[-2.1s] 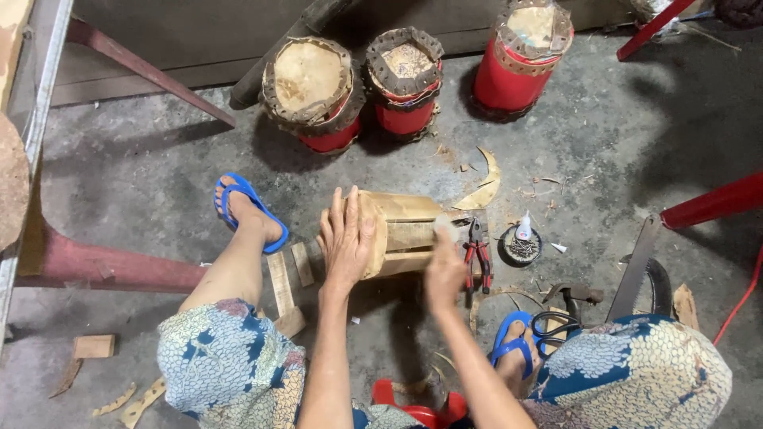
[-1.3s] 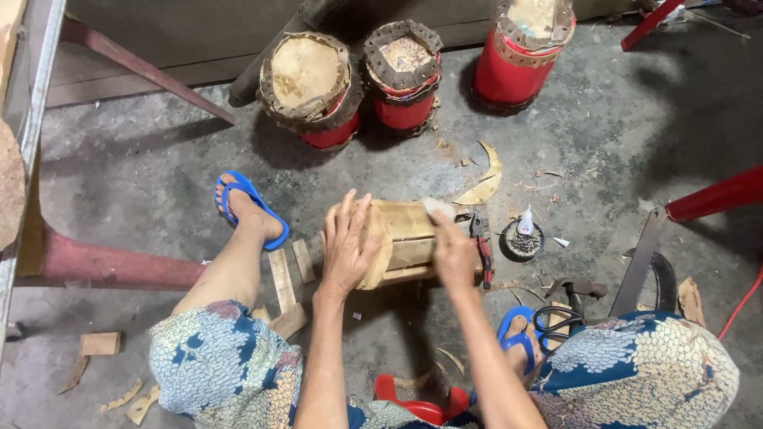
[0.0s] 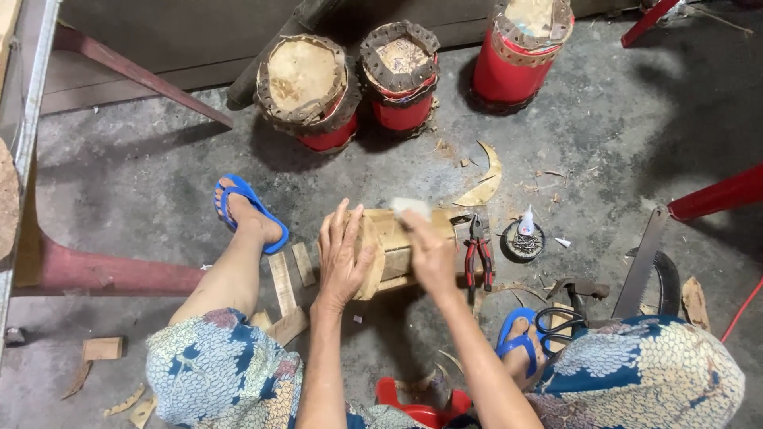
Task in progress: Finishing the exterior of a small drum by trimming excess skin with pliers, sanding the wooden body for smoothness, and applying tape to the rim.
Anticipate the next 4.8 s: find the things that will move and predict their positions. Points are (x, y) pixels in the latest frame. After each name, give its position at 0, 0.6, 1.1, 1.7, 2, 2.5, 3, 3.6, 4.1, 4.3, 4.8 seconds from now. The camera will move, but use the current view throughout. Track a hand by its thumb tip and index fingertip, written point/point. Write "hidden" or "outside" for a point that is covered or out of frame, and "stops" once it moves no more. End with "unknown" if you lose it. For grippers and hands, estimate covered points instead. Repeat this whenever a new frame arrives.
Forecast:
wooden drum body: (397, 249) (396, 245) (394, 242) (390, 243) (394, 242) (392, 241) (388, 242) (390, 249) (404, 250) (400, 256) (413, 253)
piece of sandpaper: (411, 209) (435, 204) (458, 209) (438, 212) (435, 214) (428, 213) (421, 213) (416, 214) (444, 210) (415, 214) (446, 218)
left hand: (375, 244)/(365, 206) (371, 243)/(359, 205) (363, 237)/(350, 202) (368, 237)/(353, 201) (364, 235)/(351, 200) (363, 233)/(349, 198) (361, 233)/(348, 199) (371, 242)/(358, 205) (377, 241)/(362, 205) (400, 251)/(376, 209) (410, 254)/(381, 204)
right hand: (414, 230)/(403, 214) (440, 221)/(432, 211) (478, 206)/(473, 198) (448, 236)/(432, 214) (445, 237)/(427, 215) (428, 238)/(408, 214) (424, 236)/(397, 210) (430, 239)/(402, 212) (456, 235)/(438, 206) (433, 239)/(410, 213) (465, 248)/(443, 219)

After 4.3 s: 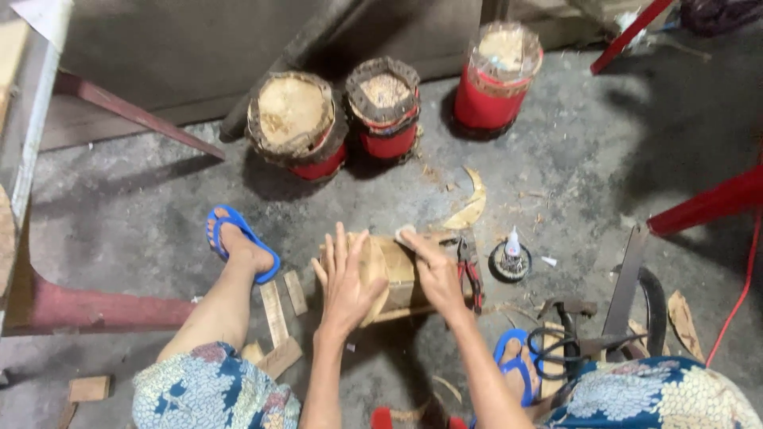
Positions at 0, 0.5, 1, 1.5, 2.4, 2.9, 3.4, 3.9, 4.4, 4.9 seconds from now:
wooden drum body: (391, 278) (405, 274) (409, 279) (392, 274) (376, 254) (381, 255) (384, 257) (389, 253) stops
piece of sandpaper: (407, 235) (438, 238) (431, 244) (455, 249) (403, 230) (442, 233) (413, 232) (429, 226) (426, 227) (403, 236)
left hand: (391, 274)/(367, 230) (402, 275)/(372, 226) (403, 289)/(384, 232) (348, 257)/(330, 238) (355, 242)/(327, 213) (366, 239)/(340, 209) (383, 243)/(352, 209) (382, 242)/(352, 208) (385, 241)/(354, 206) (378, 240)/(348, 208)
right hand: (424, 260)/(401, 234) (456, 268)/(435, 238) (449, 271)/(424, 245) (456, 266)/(451, 257) (413, 251)/(391, 232) (444, 257)/(429, 228) (429, 255)/(405, 227) (438, 253)/(416, 224) (434, 257)/(411, 228) (427, 256)/(400, 228)

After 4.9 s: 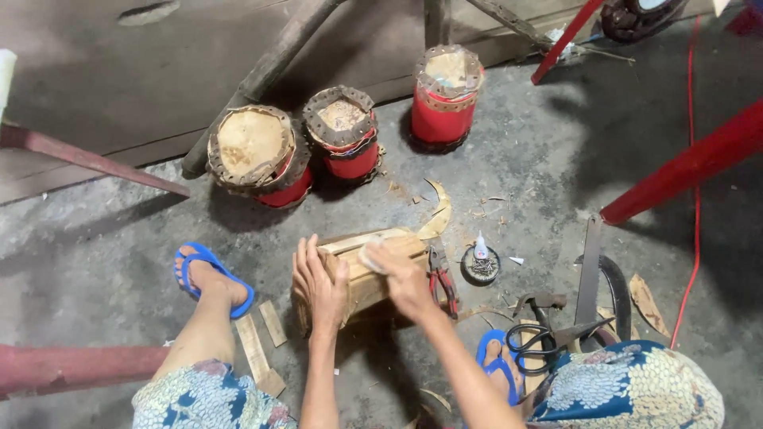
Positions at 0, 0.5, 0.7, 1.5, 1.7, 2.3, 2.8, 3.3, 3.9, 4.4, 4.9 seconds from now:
wooden drum body: (360, 273) (363, 271) (363, 269) (357, 267) (353, 269) (357, 267) (350, 266) (360, 267) (341, 272) (345, 290) (365, 278)
piece of sandpaper: (373, 256) (410, 244) (375, 254) (387, 259) (387, 260) (420, 259) (369, 281) (432, 244) (407, 274) (422, 268) hidden
left hand: (349, 263)/(317, 237) (350, 261)/(317, 235) (346, 262)/(315, 236) (336, 253)/(304, 235) (337, 251)/(304, 236) (331, 252)/(300, 237) (330, 249)/(297, 238) (307, 255)/(283, 248) (310, 252)/(291, 225) (335, 258)/(329, 238) (400, 265)/(379, 230)
right hand: (398, 272)/(369, 249) (422, 263)/(400, 236) (396, 270)/(367, 247) (395, 270)/(378, 251) (397, 284)/(377, 256) (416, 280)/(407, 249) (382, 287)/(371, 261) (432, 254)/(438, 241) (400, 280)/(401, 275) (419, 290)/(422, 264) (413, 288)/(403, 269)

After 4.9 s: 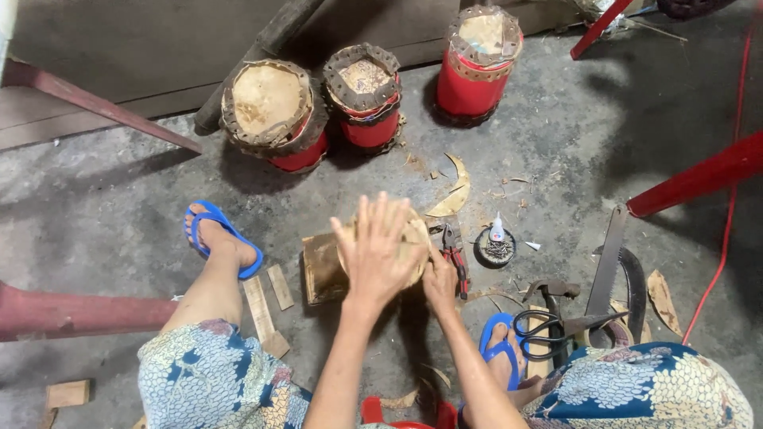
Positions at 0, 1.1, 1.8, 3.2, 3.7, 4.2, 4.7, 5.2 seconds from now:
wooden drum body: (387, 250) (371, 242) stops
piece of sandpaper: hidden (425, 249) (414, 231) (417, 236) (395, 230) (409, 231) (419, 236) (418, 234)
left hand: (425, 240)/(405, 202) (396, 247)/(375, 201) (381, 254)/(358, 205) (381, 255)/(357, 207) (383, 256)/(360, 207) (383, 256)/(359, 207) (384, 257)/(361, 209) (392, 257)/(369, 209)
right hand: (431, 265)/(423, 245) (429, 269)/(418, 235) (416, 260)/(402, 226) (416, 261)/(403, 229) (403, 260)/(389, 228) (416, 259)/(400, 226) (418, 262)/(406, 229) (422, 262)/(413, 229)

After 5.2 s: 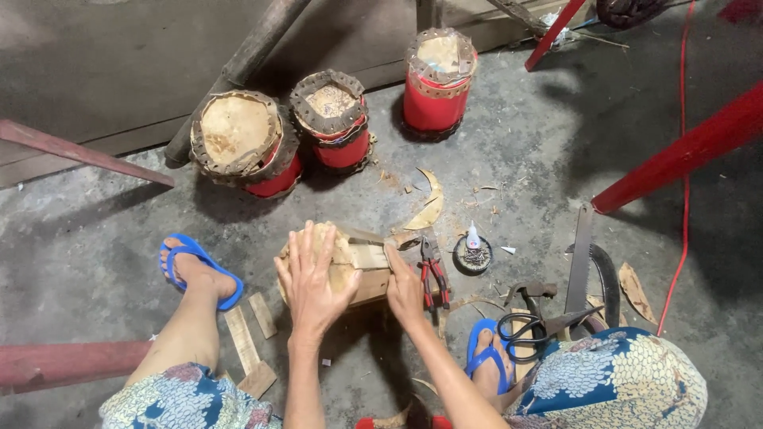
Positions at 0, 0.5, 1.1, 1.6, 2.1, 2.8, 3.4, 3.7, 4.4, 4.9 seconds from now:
wooden drum body: (342, 265) (342, 265) (341, 264) (341, 264) (336, 261) (363, 272) (368, 264) (367, 265) (362, 264) (370, 260)
piece of sandpaper: (390, 249) (389, 247) (389, 249) (371, 255) (392, 260) (401, 245) (413, 244) (410, 239) (414, 247) hidden
left hand: (362, 275)/(336, 229) (358, 274)/(331, 227) (356, 273)/(327, 227) (359, 274)/(333, 228) (354, 274)/(327, 226) (397, 281)/(379, 238) (362, 260)/(319, 237) (363, 259)/(326, 239) (355, 258)/(321, 239) (333, 258)/(322, 247)
right hand: (396, 276)/(385, 245) (397, 273)/(384, 244) (396, 270)/(384, 247) (383, 273)/(363, 241) (394, 277)/(380, 249) (404, 264)/(399, 239) (410, 264)/(401, 242) (410, 258)/(400, 240) (399, 273)/(399, 263) (404, 259)/(393, 256)

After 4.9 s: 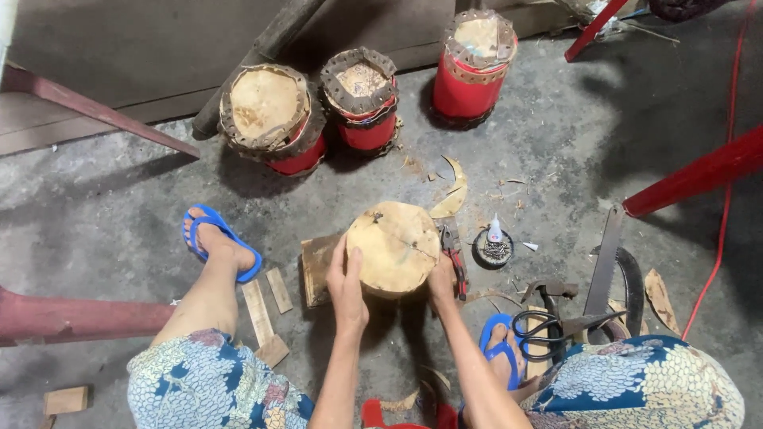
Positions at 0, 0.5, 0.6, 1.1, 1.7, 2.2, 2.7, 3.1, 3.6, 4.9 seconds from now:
wooden drum body: (392, 249) (374, 242) (374, 243) (374, 242) (375, 246) (362, 253) (395, 241) (408, 250) stops
piece of sandpaper: hidden hidden hidden (422, 229) (419, 267) (408, 236) (422, 240) (433, 243) (445, 247) hidden
small white glue bottle: (495, 231) (495, 231) (495, 231) (495, 231) (495, 231) (495, 231) (495, 231) (495, 231) (495, 231) (509, 249)
left hand: (358, 245)/(346, 232) (333, 225)/(336, 211) (332, 226)/(336, 212) (329, 227)/(334, 212) (331, 230)/(336, 215) (322, 233)/(328, 217) (349, 220)/(352, 206) (410, 231)/(389, 202) (415, 237)/(397, 204) (413, 243)/(400, 208)
right hand: (425, 251)/(414, 247) (411, 270)/(407, 261) (412, 269)/(407, 255) (417, 255)/(417, 227) (417, 270)/(411, 255) (417, 263)/(403, 232) (438, 258)/(431, 246) (449, 253)/(441, 241) (447, 250)/(440, 230) (510, 276)/(516, 252)

